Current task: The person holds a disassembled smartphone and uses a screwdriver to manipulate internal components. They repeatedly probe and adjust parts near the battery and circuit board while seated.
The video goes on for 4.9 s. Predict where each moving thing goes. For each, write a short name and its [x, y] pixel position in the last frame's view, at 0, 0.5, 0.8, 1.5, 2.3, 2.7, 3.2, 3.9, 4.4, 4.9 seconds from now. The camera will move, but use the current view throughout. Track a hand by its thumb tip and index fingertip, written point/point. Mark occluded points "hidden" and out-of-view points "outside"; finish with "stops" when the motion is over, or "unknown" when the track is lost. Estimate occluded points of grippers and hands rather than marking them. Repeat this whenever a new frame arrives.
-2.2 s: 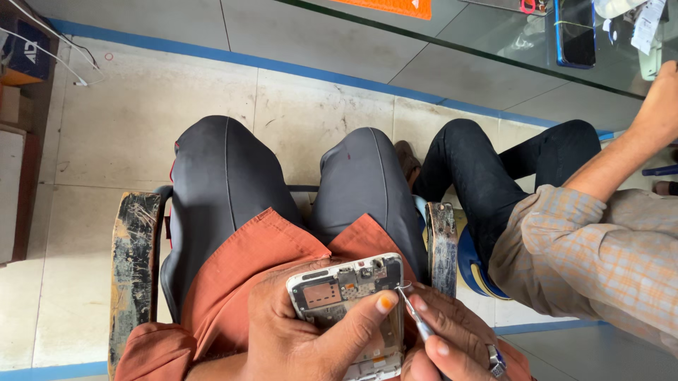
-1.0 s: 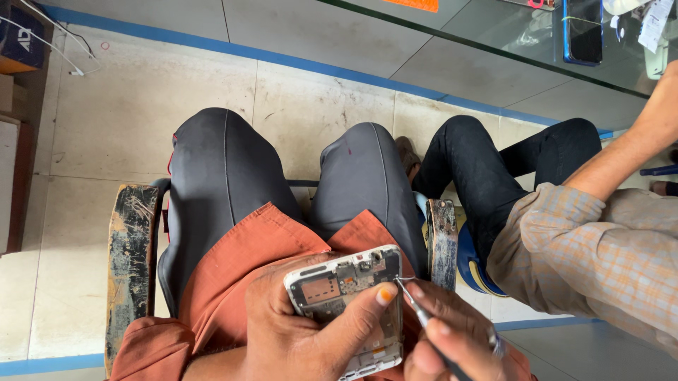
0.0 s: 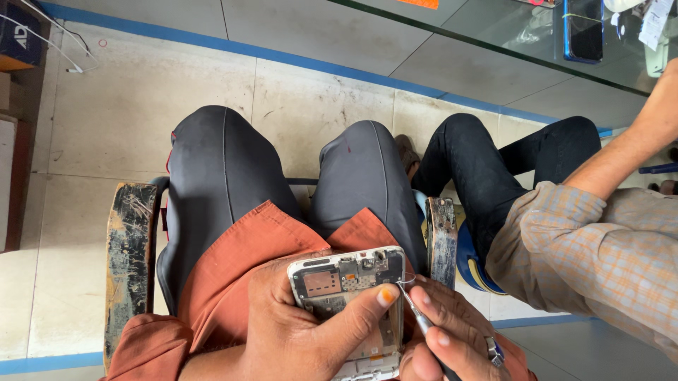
precision screwdriver with black handle: [438, 350] [437, 352] [438, 352] [435, 349] [434, 346] [431, 341] [429, 341] [433, 337] [562, 311] [469, 282]
left hand: [384, 295]/[387, 281] [386, 299]/[387, 284] [385, 301]/[388, 285] [384, 299]/[384, 283] [386, 297]/[386, 282] [386, 290]/[384, 278] [381, 285]/[377, 277] [380, 281]/[376, 270] [375, 280]/[373, 275] [380, 285]/[375, 279]
right hand: [436, 360]/[444, 333] [427, 358]/[441, 331] [434, 353]/[448, 323] [451, 368]/[444, 347] [427, 369]/[434, 332] [411, 356]/[429, 324] [400, 344]/[423, 316] [396, 332]/[422, 314] [497, 312]/[482, 293] [418, 291]/[419, 293]

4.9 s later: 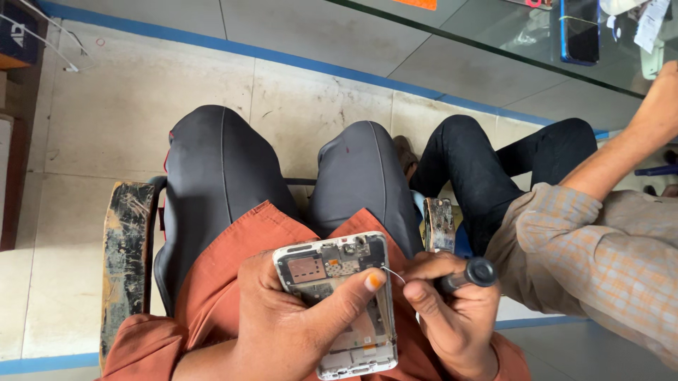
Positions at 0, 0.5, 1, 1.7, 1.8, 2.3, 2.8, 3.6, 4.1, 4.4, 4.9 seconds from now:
precision screwdriver with black handle: [462, 278] [470, 314] [468, 303] [455, 259] [463, 274] [491, 277] [466, 302] [456, 277] [431, 237] [435, 244] [436, 237]
right hand: [413, 287]/[413, 289] [400, 302]/[423, 308] [417, 296]/[415, 299] [398, 297]/[403, 277] [395, 295]/[402, 281] [432, 282]/[441, 270] [399, 299]/[416, 298] [404, 293]/[417, 293] [397, 295]/[401, 275] [396, 299]/[403, 278] [396, 300]/[406, 282]

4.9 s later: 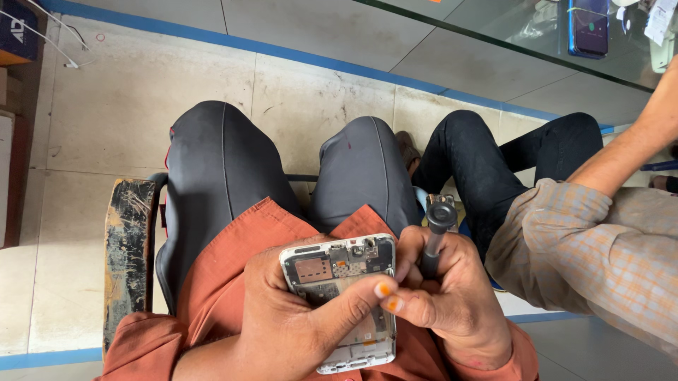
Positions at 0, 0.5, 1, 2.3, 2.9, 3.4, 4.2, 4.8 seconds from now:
precision screwdriver with black handle: [435, 237] [444, 251] [452, 259] [446, 251] [455, 261] [457, 265] [469, 294] [553, 329]
right hand: [394, 301]/[405, 283] [392, 306]/[406, 290] [398, 302]/[406, 290] [396, 283]/[405, 272] [406, 310]/[415, 287] [406, 302]/[413, 283] [414, 320]/[407, 270] [574, 306]/[536, 302]

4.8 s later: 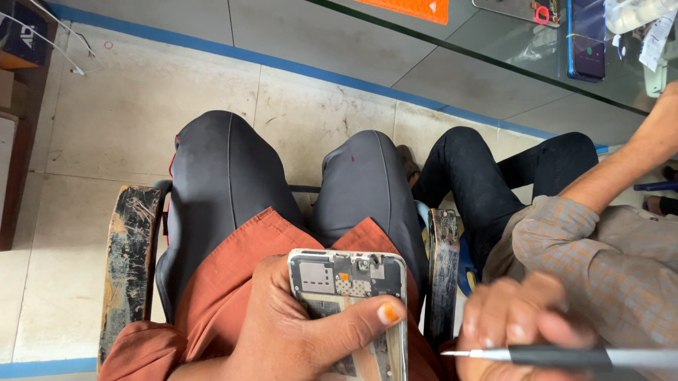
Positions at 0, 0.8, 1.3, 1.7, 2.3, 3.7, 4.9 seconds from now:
disassembled white smartphone: [353, 316] [357, 322] [361, 325] [359, 326] [358, 330] [362, 336] [363, 337]
precision screwdriver with black handle: [561, 357] [460, 370] [456, 375] [465, 378] [449, 376] [442, 369] [455, 377]
left hand: [388, 311]/[390, 303] [393, 323]/[395, 311] [393, 327]/[398, 319] [395, 332]/[397, 321] [396, 328]/[393, 316] [394, 344]/[398, 325] [392, 342]/[396, 321]
right hand: [582, 334]/[544, 328] [493, 369]/[438, 334] [477, 379]/[428, 344] [461, 354]/[426, 334] [455, 365]/[444, 337] outside/[423, 357] [479, 379]/[417, 350]

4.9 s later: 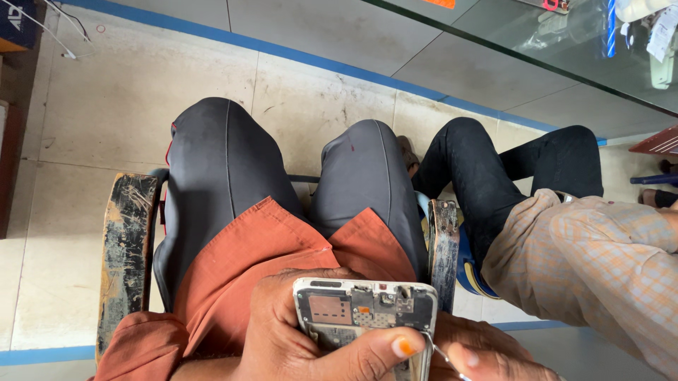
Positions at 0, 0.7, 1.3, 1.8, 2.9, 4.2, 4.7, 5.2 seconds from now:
disassembled white smartphone: [368, 332] [357, 330] [349, 323] [348, 322] [359, 334] [345, 321] [339, 311] [337, 308]
precision screwdriver with black handle: [459, 373] [598, 348] [489, 330] [491, 368] [494, 301] [466, 313] [482, 353] [470, 380]
left hand: [398, 338]/[402, 316] [395, 331]/[393, 316] [385, 316]/[378, 298] [384, 313]/[376, 294] [394, 337]/[396, 309] [381, 310]/[374, 294] [372, 302]/[364, 288] [371, 305]/[364, 290]
right hand: [484, 375]/[420, 344] [507, 348]/[486, 313] [429, 330]/[436, 325] [410, 337]/[430, 326] [424, 323]/[434, 317] [414, 338]/[413, 314] [408, 342]/[423, 329] [397, 341]/[419, 323]

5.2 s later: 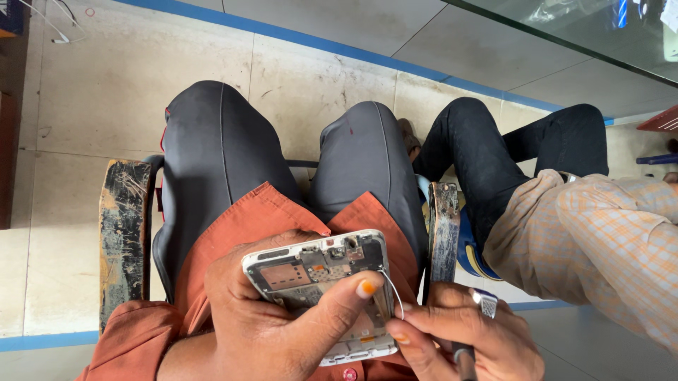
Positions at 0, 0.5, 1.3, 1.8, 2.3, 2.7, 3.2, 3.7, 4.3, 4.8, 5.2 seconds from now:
disassembled white smartphone: [328, 294] [328, 285] [332, 283] [337, 291] [343, 297] [347, 299] [347, 303] [341, 305] [342, 311] stops
precision screwdriver with black handle: [464, 361] [481, 326] [474, 296] [477, 292] [488, 289] [495, 286] [508, 281] [551, 325] [449, 355] stops
left hand: [363, 290]/[356, 276] [360, 261]/[359, 250] [365, 258]/[362, 241] [370, 270]/[366, 258] [382, 289]/[377, 270] [384, 293]/[377, 280] [386, 299]/[374, 292] [376, 296]/[368, 285] [382, 309]/[378, 288] [380, 309]/[375, 287] [377, 314]/[376, 286]
right hand: [391, 325]/[413, 307] [408, 323]/[409, 314] [405, 318]/[417, 304] [406, 289]/[414, 283] [415, 286]/[424, 277] [416, 283]/[423, 271] [440, 285]/[450, 254] [547, 355]/[540, 314] [493, 369]/[453, 323] [433, 347]/[439, 325] [446, 351]/[438, 328]

